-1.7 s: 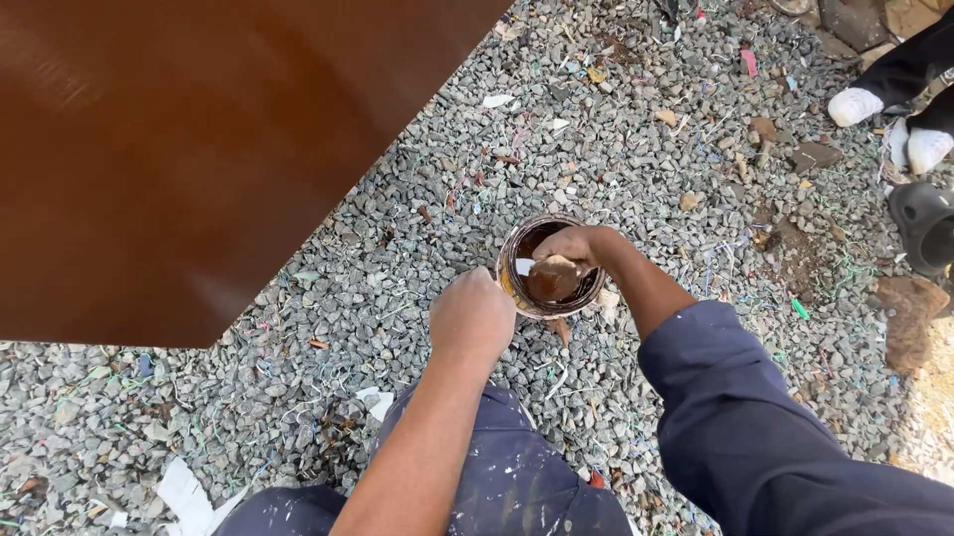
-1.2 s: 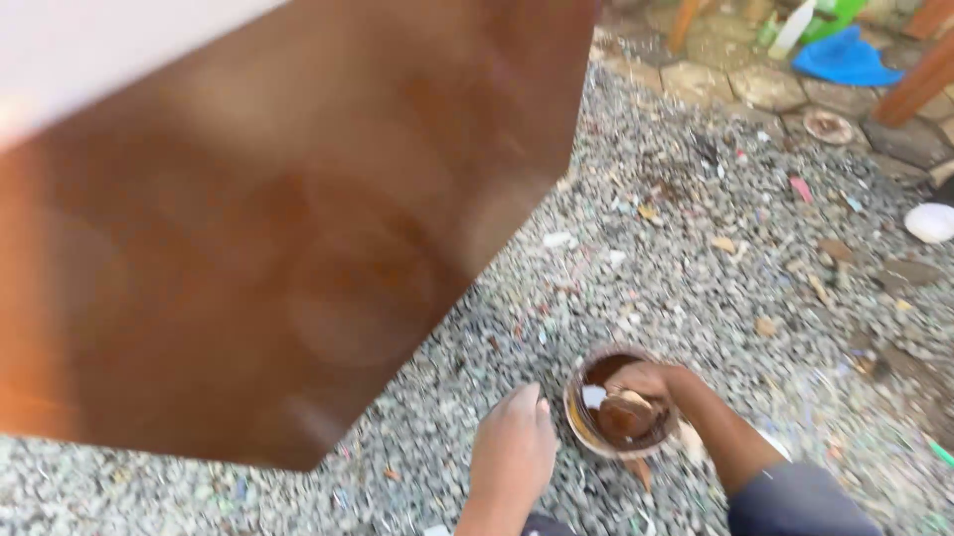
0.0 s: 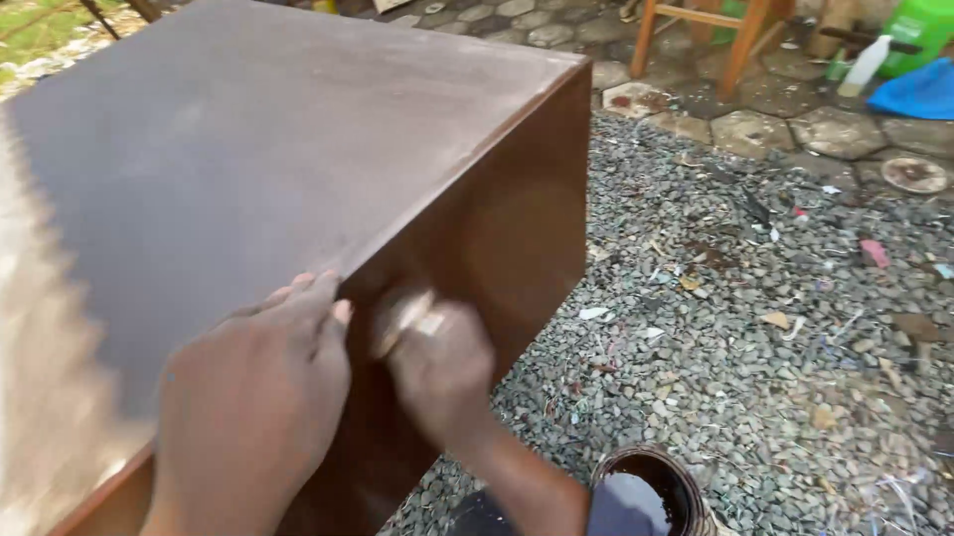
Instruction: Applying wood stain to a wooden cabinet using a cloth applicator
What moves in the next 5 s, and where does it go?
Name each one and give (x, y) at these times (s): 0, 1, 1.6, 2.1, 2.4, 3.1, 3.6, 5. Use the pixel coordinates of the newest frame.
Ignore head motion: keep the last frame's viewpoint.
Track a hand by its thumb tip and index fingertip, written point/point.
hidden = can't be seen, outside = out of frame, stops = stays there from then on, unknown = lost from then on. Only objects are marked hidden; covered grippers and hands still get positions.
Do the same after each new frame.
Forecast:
stain-soaked cloth applicator pad: (402, 320) outside (621, 121) outside (388, 320) (345, 364) (243, 458) outside
left hand: (325, 320)/(332, 305) (225, 356)/(181, 389) (237, 362)/(266, 370) (260, 353)/(248, 397) (296, 323)/(279, 383) (222, 358)/(257, 375) (301, 304)/(343, 291) outside
right hand: (410, 334)/(423, 321) outside (622, 116)/(628, 100) outside (405, 341)/(393, 316) (355, 366)/(360, 365) (254, 482)/(231, 467) outside

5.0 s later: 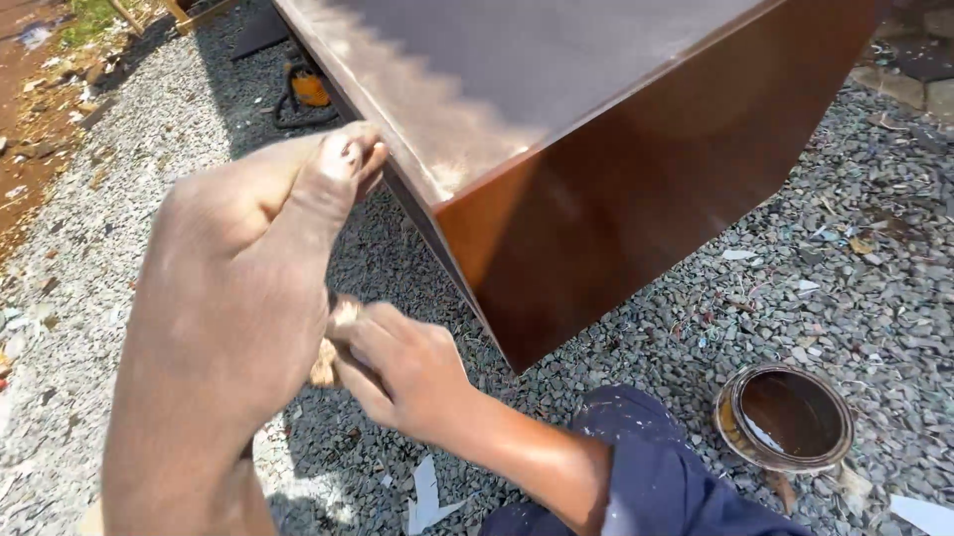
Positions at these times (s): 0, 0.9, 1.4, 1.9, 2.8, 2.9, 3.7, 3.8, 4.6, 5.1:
stain-soaked cloth applicator pad: (335, 342) (837, 266) outside outside outside (929, 147) (790, 151) (771, 170) (817, 178) (907, 4)
left hand: (350, 135)/(372, 246) (796, 253)/(816, 236) (909, 220)/(904, 229) (917, 194)/(895, 195) (929, 153)/(932, 179) (914, 156)/(909, 175) (834, 209)/(844, 207) (807, 221)/(811, 219) (846, 202)/(852, 201) (860, 252)/(857, 252)
right hand: (340, 359)/(337, 336) (877, 269)/(841, 247) outside outside outside (952, 139)/(922, 150) (798, 147)/(778, 149) (778, 163)/(768, 171) (828, 174)/(817, 175) outside/(935, 4)

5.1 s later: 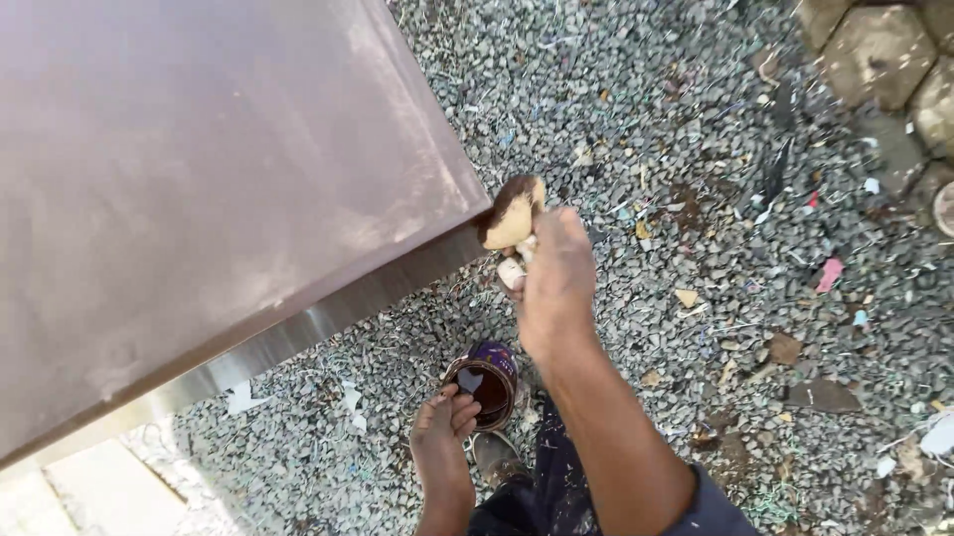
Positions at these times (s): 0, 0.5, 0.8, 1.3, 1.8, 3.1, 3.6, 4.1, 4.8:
stain-soaked cloth applicator pad: (513, 217) (512, 256) (520, 362) (496, 399) (506, 404) (540, 335) (494, 246) (509, 247) (546, 258)
open tin of wood stain: (483, 387) (483, 387) (483, 387) (480, 391) (485, 394) (501, 357) (505, 326) (503, 320) (517, 324)
left hand: (444, 399)/(454, 388) (420, 411)/(433, 397) (419, 401)/(419, 400) (449, 384)/(441, 391) (453, 364)/(448, 370) (503, 417)/(474, 428) (496, 376)/(493, 357) (500, 365)/(501, 358) (502, 364)/(487, 358)
right hand: (540, 215)/(531, 233) (514, 256)/(514, 254) (528, 369)/(539, 359) (509, 405)/(506, 408) (517, 405)/(515, 405) (549, 354)/(561, 347) (500, 254)/(512, 268) (511, 258)/(516, 258) (553, 256)/(552, 259)

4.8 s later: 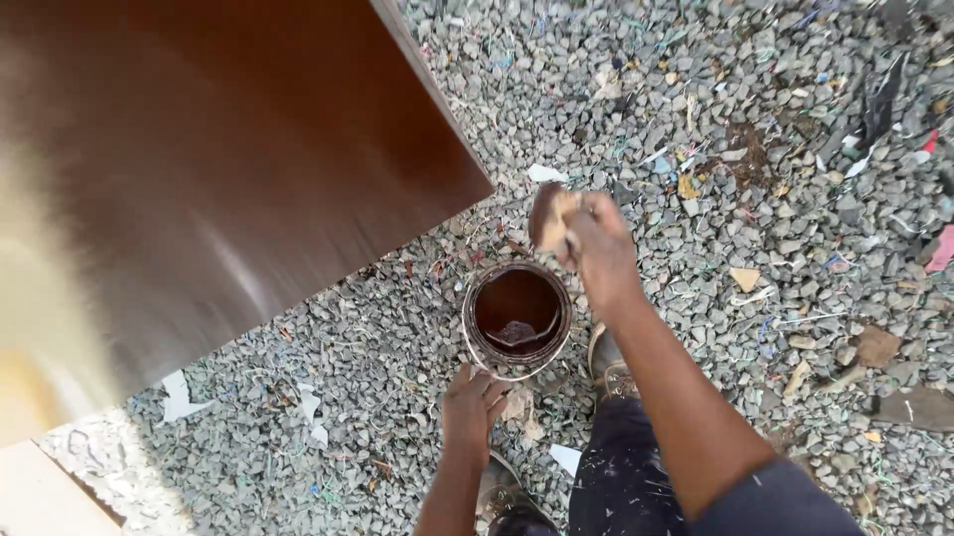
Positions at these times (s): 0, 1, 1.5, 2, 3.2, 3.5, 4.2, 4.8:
stain-soaked cloth applicator pad: (553, 219) hidden (511, 357) (506, 306) (493, 350) (452, 455) outside hidden
left hand: (486, 379)/(466, 366) outside/(342, 485) (427, 510)/(455, 452) (490, 458)/(496, 421) (448, 515)/(463, 491) outside unknown

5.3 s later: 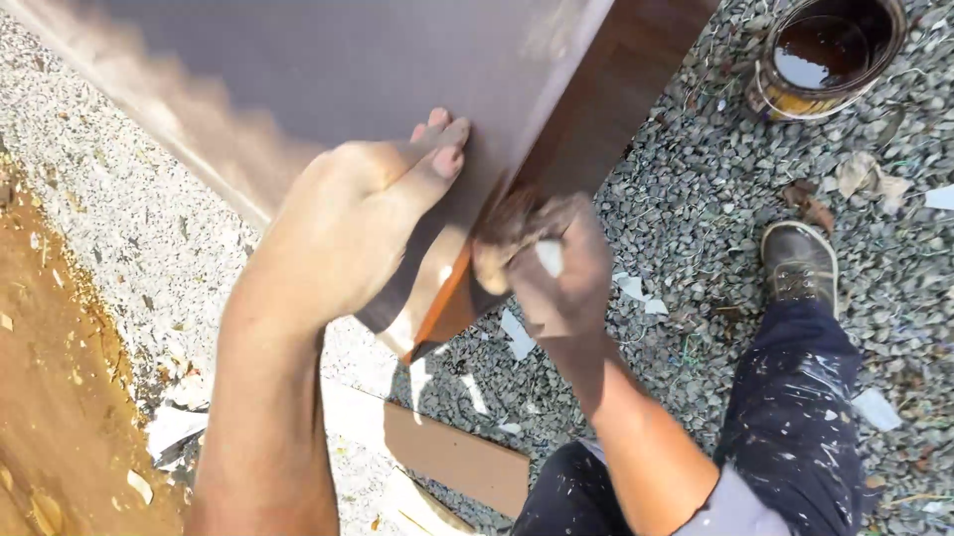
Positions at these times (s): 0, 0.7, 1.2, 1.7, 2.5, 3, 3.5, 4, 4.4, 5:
stain-soaked cloth applicator pad: (510, 238) (559, 154) outside outside (515, 352) (433, 363) (706, 271) outside outside outside
left hand: (458, 144)/(422, 190) (468, 146)/(479, 164) (226, 118)/(241, 116) (436, 175)/(424, 231) (318, 506)/(360, 468) (341, 520)/(372, 479) (545, 449)/(572, 410) (834, 163)/(804, 134) outside outside
right hand: (520, 257)/(527, 238) (576, 168)/(575, 165) outside unknown

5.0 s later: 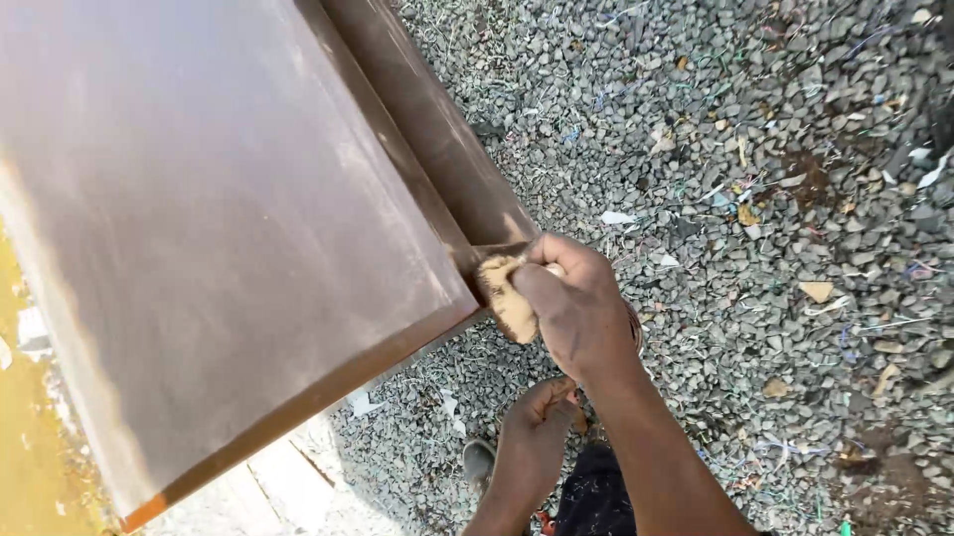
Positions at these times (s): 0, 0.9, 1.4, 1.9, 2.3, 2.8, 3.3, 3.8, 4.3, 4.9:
stain-soaked cloth applicator pad: (507, 295) (528, 251) (573, 250) (561, 310) (645, 349) (644, 366) (637, 381) (590, 326) (597, 328) (604, 323)
left hand: (574, 394)/(585, 395) (551, 366)/(546, 363) (555, 350)/(559, 345) (554, 360)/(554, 359) (543, 316)/(538, 316) (559, 321)/(560, 307) (555, 323)/(553, 328) (576, 371)/(567, 363) (568, 382)/(554, 373) (568, 370)/(555, 356)
right hand: (518, 271)/(517, 290) (534, 231)/(527, 248) (587, 252)/(577, 246) (577, 272)/(571, 273) (649, 349)/(637, 351) (645, 359)/(633, 367) (642, 378)/(629, 383) (586, 334)/(599, 327) (599, 323)/(605, 322) (598, 330)/(610, 326)

